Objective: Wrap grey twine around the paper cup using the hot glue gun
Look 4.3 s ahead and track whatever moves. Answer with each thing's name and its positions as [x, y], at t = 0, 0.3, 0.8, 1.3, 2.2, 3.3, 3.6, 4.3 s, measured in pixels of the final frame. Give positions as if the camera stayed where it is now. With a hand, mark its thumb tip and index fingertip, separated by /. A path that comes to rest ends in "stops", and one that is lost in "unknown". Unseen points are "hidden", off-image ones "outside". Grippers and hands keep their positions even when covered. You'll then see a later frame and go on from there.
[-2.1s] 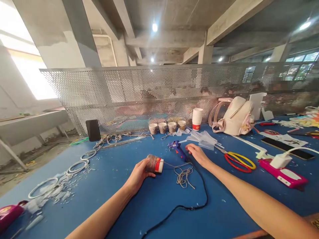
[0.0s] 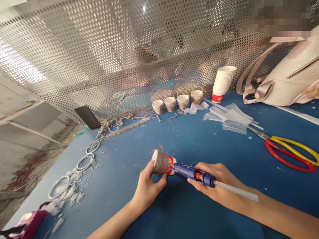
twine-wrapped red and white paper cup: [163, 163] [165, 165] [165, 165] [165, 166] [165, 167] [166, 169] [166, 170] [171, 182]
blue hot glue gun: [194, 175] [196, 176] [194, 183] [196, 182] [198, 178] [197, 141] [199, 138] [200, 140]
grey twine: [192, 165] [192, 165] [192, 165] [192, 165] [192, 165] [192, 165] [192, 165] [218, 169]
left hand: [165, 174]/[166, 171] [165, 176]/[166, 169] [165, 177]/[166, 171] [164, 178]/[165, 173] [163, 178]/[166, 176] [168, 180]/[167, 173] [170, 181]/[168, 171] [176, 192]/[172, 189]
right hand: [190, 179]/[198, 182] [191, 181]/[201, 186] [191, 186]/[203, 189] [202, 183]/[201, 185] [203, 182]/[203, 185] [195, 145]/[198, 149] [199, 149]/[205, 145] [190, 186]/[183, 187]

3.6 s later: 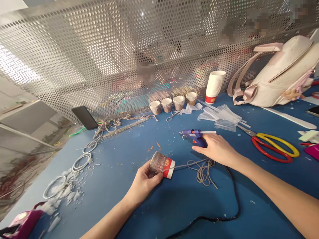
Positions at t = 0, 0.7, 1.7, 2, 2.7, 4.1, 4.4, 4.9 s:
twine-wrapped red and white paper cup: [162, 165] [167, 176] [171, 180] [170, 179] [172, 180] [176, 178] [176, 175] [174, 177]
grey twine: [203, 172] [210, 163] [211, 162] [211, 162] [212, 160] [214, 159] [214, 157] [186, 174]
left hand: [167, 174]/[164, 167] [172, 185]/[169, 183] [177, 188]/[173, 191] [176, 188]/[174, 189] [171, 190]/[173, 190] [165, 176]/[170, 184] [166, 176]/[171, 185] [174, 184]/[172, 183]
right hand: [194, 146]/[199, 142] [185, 178]/[179, 180] [182, 176]/[183, 184] [182, 176]/[183, 182] [181, 172]/[181, 178] [182, 170]/[185, 175] [183, 169]/[184, 173] [183, 176]/[184, 176]

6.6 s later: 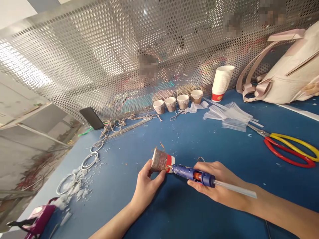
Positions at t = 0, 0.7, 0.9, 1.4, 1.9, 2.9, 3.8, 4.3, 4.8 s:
twine-wrapped red and white paper cup: [162, 161] [164, 162] [164, 163] [165, 165] [163, 165] [165, 166] [166, 172] [169, 177] [172, 183]
blue hot glue gun: [193, 175] [192, 181] [193, 180] [195, 178] [198, 172] [194, 177] [198, 139] stops
grey twine: [201, 160] [201, 160] [201, 160] [201, 160] [201, 160] [201, 160] [201, 160] [201, 160] [207, 169]
left hand: [164, 169]/[163, 166] [165, 171]/[164, 170] [165, 173]/[164, 169] [161, 170]/[163, 170] [147, 161]/[151, 165] [150, 163]/[151, 166] [150, 162]/[151, 165] [154, 166]/[155, 167] [159, 169]/[160, 171]
right hand: [189, 179]/[200, 183] [193, 181]/[200, 186] [193, 182]/[200, 183] [193, 180]/[201, 183] [195, 175]/[205, 179] [192, 180]/[203, 184] [195, 142]/[198, 143] [192, 185]/[183, 174] [182, 183]/[182, 189]

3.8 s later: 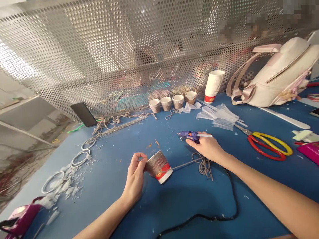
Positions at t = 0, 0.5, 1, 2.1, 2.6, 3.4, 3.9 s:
twine-wrapped red and white paper cup: [159, 167] [162, 171] [166, 177] [168, 179] [169, 177] [171, 175] [171, 168]
grey twine: [203, 165] [203, 165] [198, 161] [201, 159] [202, 158] [203, 158] [209, 157]
left hand: [145, 158]/[145, 160] [148, 161]/[149, 162] [153, 164]/[154, 166] [160, 168]/[163, 177] [160, 171]/[162, 177] stops
right hand: [187, 140]/[190, 140] [184, 177]/[176, 167] [175, 175]/[175, 182] [179, 173]/[181, 181] [178, 173]/[180, 179] [179, 171]/[181, 176] [182, 160]/[178, 166]

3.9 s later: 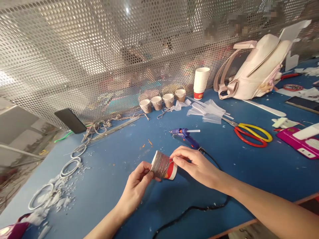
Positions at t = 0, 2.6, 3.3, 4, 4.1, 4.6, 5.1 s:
twine-wrapped red and white paper cup: [164, 167] [125, 161] [127, 162] [127, 167] [129, 170] [135, 175] [131, 167]
blue hot glue gun: [182, 135] [182, 135] [187, 127] [165, 159] [156, 163] [159, 167] [166, 174]
grey twine: [199, 151] [162, 182] [162, 182] [162, 182] [162, 182] [149, 186] [131, 194]
left hand: [152, 171]/[156, 175] [117, 163]/[120, 163] [120, 165]/[126, 163] [129, 176]/[129, 173] [131, 177]/[130, 176] [137, 181]/[136, 182] [131, 175]/[132, 172]
right hand: [174, 158]/[171, 164] [193, 164]/[196, 162] [182, 129]/[184, 132] [153, 166]/[160, 164] [147, 171]/[151, 165] [150, 174]/[153, 170] [153, 180]/[158, 176]

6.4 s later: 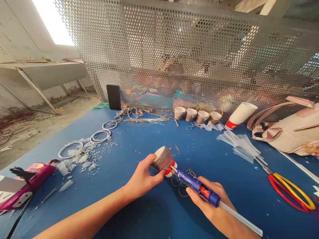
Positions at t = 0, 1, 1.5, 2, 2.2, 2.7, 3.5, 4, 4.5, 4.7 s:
twine-wrapped red and white paper cup: [164, 162] [165, 164] [165, 164] [161, 162] [161, 163] [169, 174] [173, 182] [176, 183] stops
blue hot glue gun: [196, 186] [201, 183] [204, 179] [209, 153] [209, 154] [211, 156] stops
grey twine: [182, 185] [182, 185] [182, 185] [182, 185] [182, 185] [182, 185] [196, 189] [197, 191] [199, 190] [200, 190]
left hand: [163, 170]/[163, 167] [162, 172]/[165, 169] [157, 162]/[161, 166] [150, 148]/[158, 160] [152, 150]/[158, 161] [159, 159]/[168, 161] [165, 167]/[172, 166] [168, 173]/[176, 169] [172, 181]/[176, 175] [171, 181]/[176, 177]
right hand: [188, 187]/[194, 196] [193, 185]/[197, 194] [197, 179]/[196, 185] [204, 152]/[203, 158] [203, 155]/[204, 161] [184, 189]/[184, 176] [188, 182]/[185, 189] [188, 184]/[186, 192] stops

